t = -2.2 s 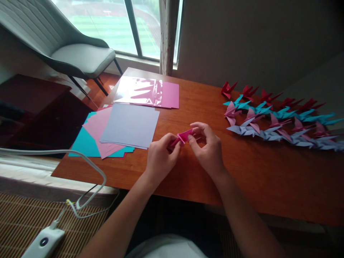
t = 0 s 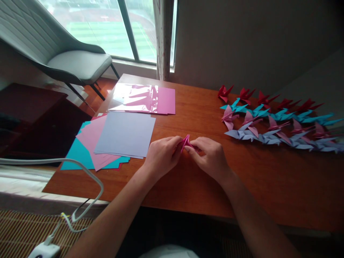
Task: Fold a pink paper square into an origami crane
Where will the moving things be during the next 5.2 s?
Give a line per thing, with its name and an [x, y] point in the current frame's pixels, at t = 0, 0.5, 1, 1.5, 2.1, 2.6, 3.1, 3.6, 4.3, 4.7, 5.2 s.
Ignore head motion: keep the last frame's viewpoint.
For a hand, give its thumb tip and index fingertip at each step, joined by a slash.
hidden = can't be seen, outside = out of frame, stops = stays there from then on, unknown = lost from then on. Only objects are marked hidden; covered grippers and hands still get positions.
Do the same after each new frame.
bright pink origami crane: [185, 143] [184, 141] [184, 140] [188, 144] [193, 142] [200, 148] [197, 148] [198, 147] [193, 146] [186, 139] [185, 142]
left hand: [182, 145]/[183, 146] [181, 144]/[181, 146] [181, 144]/[181, 146] [186, 144]/[186, 148] [184, 145]/[179, 150] [193, 161]/[197, 163] [192, 163]/[196, 163] [193, 162]/[194, 160] [187, 153]/[189, 153] [180, 137]/[177, 145] [181, 141]/[178, 148]
right hand: [186, 148]/[188, 151] [185, 148]/[185, 149] [187, 144]/[189, 150] [193, 141]/[192, 147] [210, 133]/[211, 146] [211, 129]/[208, 134] [205, 131]/[205, 129] [207, 129]/[206, 127] [201, 134]/[199, 133] [199, 133]/[197, 130] [194, 143]/[189, 136]

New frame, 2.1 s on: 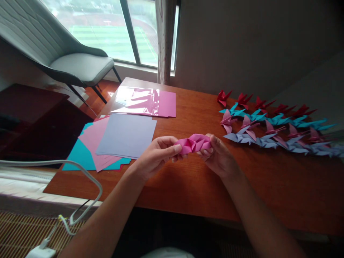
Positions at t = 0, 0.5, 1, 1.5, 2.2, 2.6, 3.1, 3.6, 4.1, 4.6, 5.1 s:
bright pink origami crane: [193, 144] [201, 150] [198, 150] [198, 150] [193, 148] [187, 142] [186, 145] [188, 146] [188, 148] [189, 152] [191, 151]
left hand: [185, 147]/[180, 152] [194, 163]/[198, 165] [192, 165]/[197, 165] [194, 164]/[194, 162] [188, 155]/[189, 155] [181, 139]/[178, 147] [182, 143]/[178, 150] [184, 145]/[181, 150] [185, 143]/[181, 152] [188, 148]/[185, 156] [187, 146]/[181, 157]
right hand: [210, 136]/[210, 148] [211, 132]/[208, 137] [205, 134]/[205, 132] [207, 132]/[206, 130] [201, 137]/[199, 136] [199, 136]/[197, 133] [194, 145]/[189, 138] [192, 145]/[186, 142] [192, 144]/[192, 152] [190, 150]/[190, 155] [197, 143]/[199, 155]

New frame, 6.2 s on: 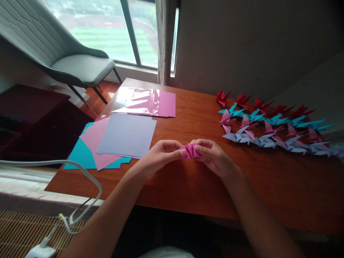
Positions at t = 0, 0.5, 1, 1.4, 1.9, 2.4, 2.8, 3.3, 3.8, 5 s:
bright pink origami crane: [191, 150] [191, 145] [190, 143] [190, 144] [192, 148] [192, 147] [193, 149] [191, 146] [190, 141] [191, 147]
left hand: [189, 153]/[187, 157] [187, 150]/[187, 151] [188, 148]/[188, 147] [186, 147]/[186, 150] [187, 149]/[183, 157] [187, 149]/[184, 154] [187, 150]/[185, 156] [186, 148]/[184, 154] [183, 143]/[185, 143] [176, 146]/[185, 144]
right hand: [195, 147]/[195, 153] [199, 142]/[197, 149] [198, 141]/[196, 143] [199, 141]/[198, 148] [199, 144]/[201, 154] [201, 144]/[201, 151] [201, 143]/[202, 152] [199, 143]/[200, 150] [197, 142]/[194, 143] [202, 144]/[198, 145]

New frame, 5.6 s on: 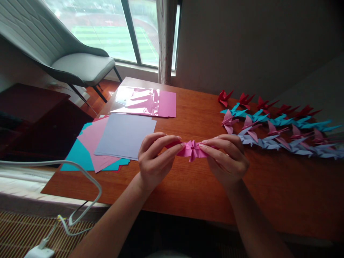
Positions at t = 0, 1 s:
left hand: [178, 148]/[187, 148] [187, 151]/[188, 155]
right hand: [204, 147]/[199, 148] [193, 152]/[191, 156]

